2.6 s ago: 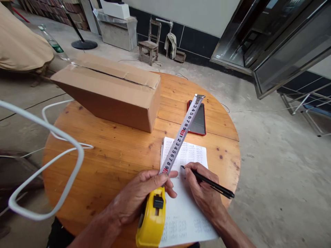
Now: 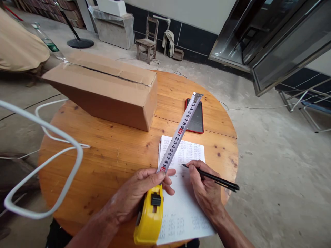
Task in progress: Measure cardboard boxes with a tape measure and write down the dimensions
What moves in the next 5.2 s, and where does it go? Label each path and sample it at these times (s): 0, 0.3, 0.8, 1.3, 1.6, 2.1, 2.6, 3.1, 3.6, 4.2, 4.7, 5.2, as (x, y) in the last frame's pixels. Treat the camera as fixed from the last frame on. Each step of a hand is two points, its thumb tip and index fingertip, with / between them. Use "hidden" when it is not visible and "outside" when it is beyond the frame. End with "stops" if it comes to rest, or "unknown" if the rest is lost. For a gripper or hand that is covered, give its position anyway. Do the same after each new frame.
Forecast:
black pen: (212, 177) (210, 177) (209, 176) (208, 176) (208, 176) (215, 177) (210, 176) (210, 176) (215, 176) (211, 175) (212, 175) (225, 179)
right hand: (191, 167)/(187, 168) (191, 167)/(186, 168) (189, 166)/(185, 169) (189, 166)/(185, 169) (189, 167)/(185, 169) (194, 166)/(189, 167) (191, 165)/(186, 168) (191, 166)/(187, 169) (195, 165)/(190, 167) (192, 165)/(187, 167) (193, 166)/(189, 168) (202, 162)/(200, 156)

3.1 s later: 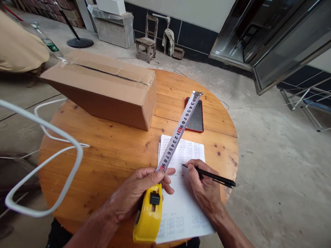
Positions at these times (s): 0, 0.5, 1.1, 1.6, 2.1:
black pen: (209, 175) (214, 175) (210, 174) (211, 174) (224, 178)
right hand: (190, 165)/(186, 168) (195, 164)/(190, 166) (191, 164)/(186, 166) (192, 165)/(188, 167) (202, 161)/(199, 155)

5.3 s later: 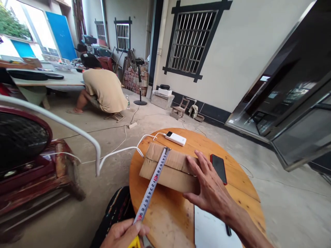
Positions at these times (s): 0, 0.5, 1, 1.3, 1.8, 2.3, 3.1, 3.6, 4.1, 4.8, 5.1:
yellow tape measure: hidden hidden hidden (105, 196) (133, 157) (137, 179) (152, 217) (152, 214) (144, 230) outside outside
black pen: (228, 229) (228, 229) (228, 229) (228, 229) (228, 229) (228, 229) (228, 229) (228, 229) (228, 229) (243, 214) (284, 233)
brown cardboard box: (170, 169) (175, 168) (175, 168) (175, 168) (179, 168) (187, 157) (182, 157) (187, 151) (189, 147) stops
right hand: (189, 190)/(188, 159) (192, 199)/(203, 165) (192, 190)/(209, 156) (193, 196)/(211, 156) (196, 197)/(212, 160) (205, 164)/(215, 150) (209, 154)/(206, 148) (207, 153)/(212, 143) (200, 156)/(206, 140) (240, 216)/(232, 217) (270, 234)/(268, 228)

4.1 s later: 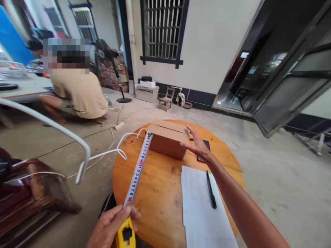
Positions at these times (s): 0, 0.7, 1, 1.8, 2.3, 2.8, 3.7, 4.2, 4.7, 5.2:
yellow tape measure: (125, 234) outside (188, 240) (180, 232) (194, 227) (192, 219) (192, 218) stops
black pen: (211, 189) (236, 192) (265, 196) (250, 213) (229, 190) (219, 187) (216, 188) stops
left hand: (132, 206)/(137, 218) (188, 208)/(194, 216) (187, 202)/(192, 216) (182, 198)/(185, 209) (195, 193)/(199, 202) (194, 190)/(198, 200) stops
right hand: (181, 145)/(186, 127) (223, 191)/(218, 193) (249, 201)/(247, 196) (237, 219)/(239, 214) (213, 192)/(209, 191) (206, 189)/(202, 190) stops

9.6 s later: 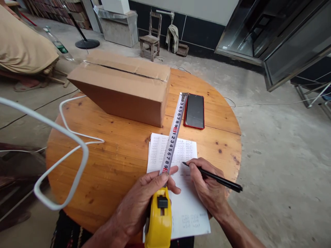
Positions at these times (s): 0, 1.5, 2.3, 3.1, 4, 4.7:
yellow tape measure: (159, 218) (160, 219) (159, 218) (160, 220) outside outside
black pen: (213, 176) (216, 174) (213, 175) (228, 175) (225, 181) (195, 172)
left hand: (170, 172)/(178, 188) (170, 172)/(179, 188) (170, 173)/(179, 185) (169, 173)/(178, 188) (159, 188)/(165, 195) (146, 204)/(154, 217)
right hand: (192, 165)/(187, 165) (195, 164)/(190, 165) (194, 164)/(188, 165) (202, 160)/(198, 157) (200, 160)/(196, 153) (194, 154)/(183, 149)

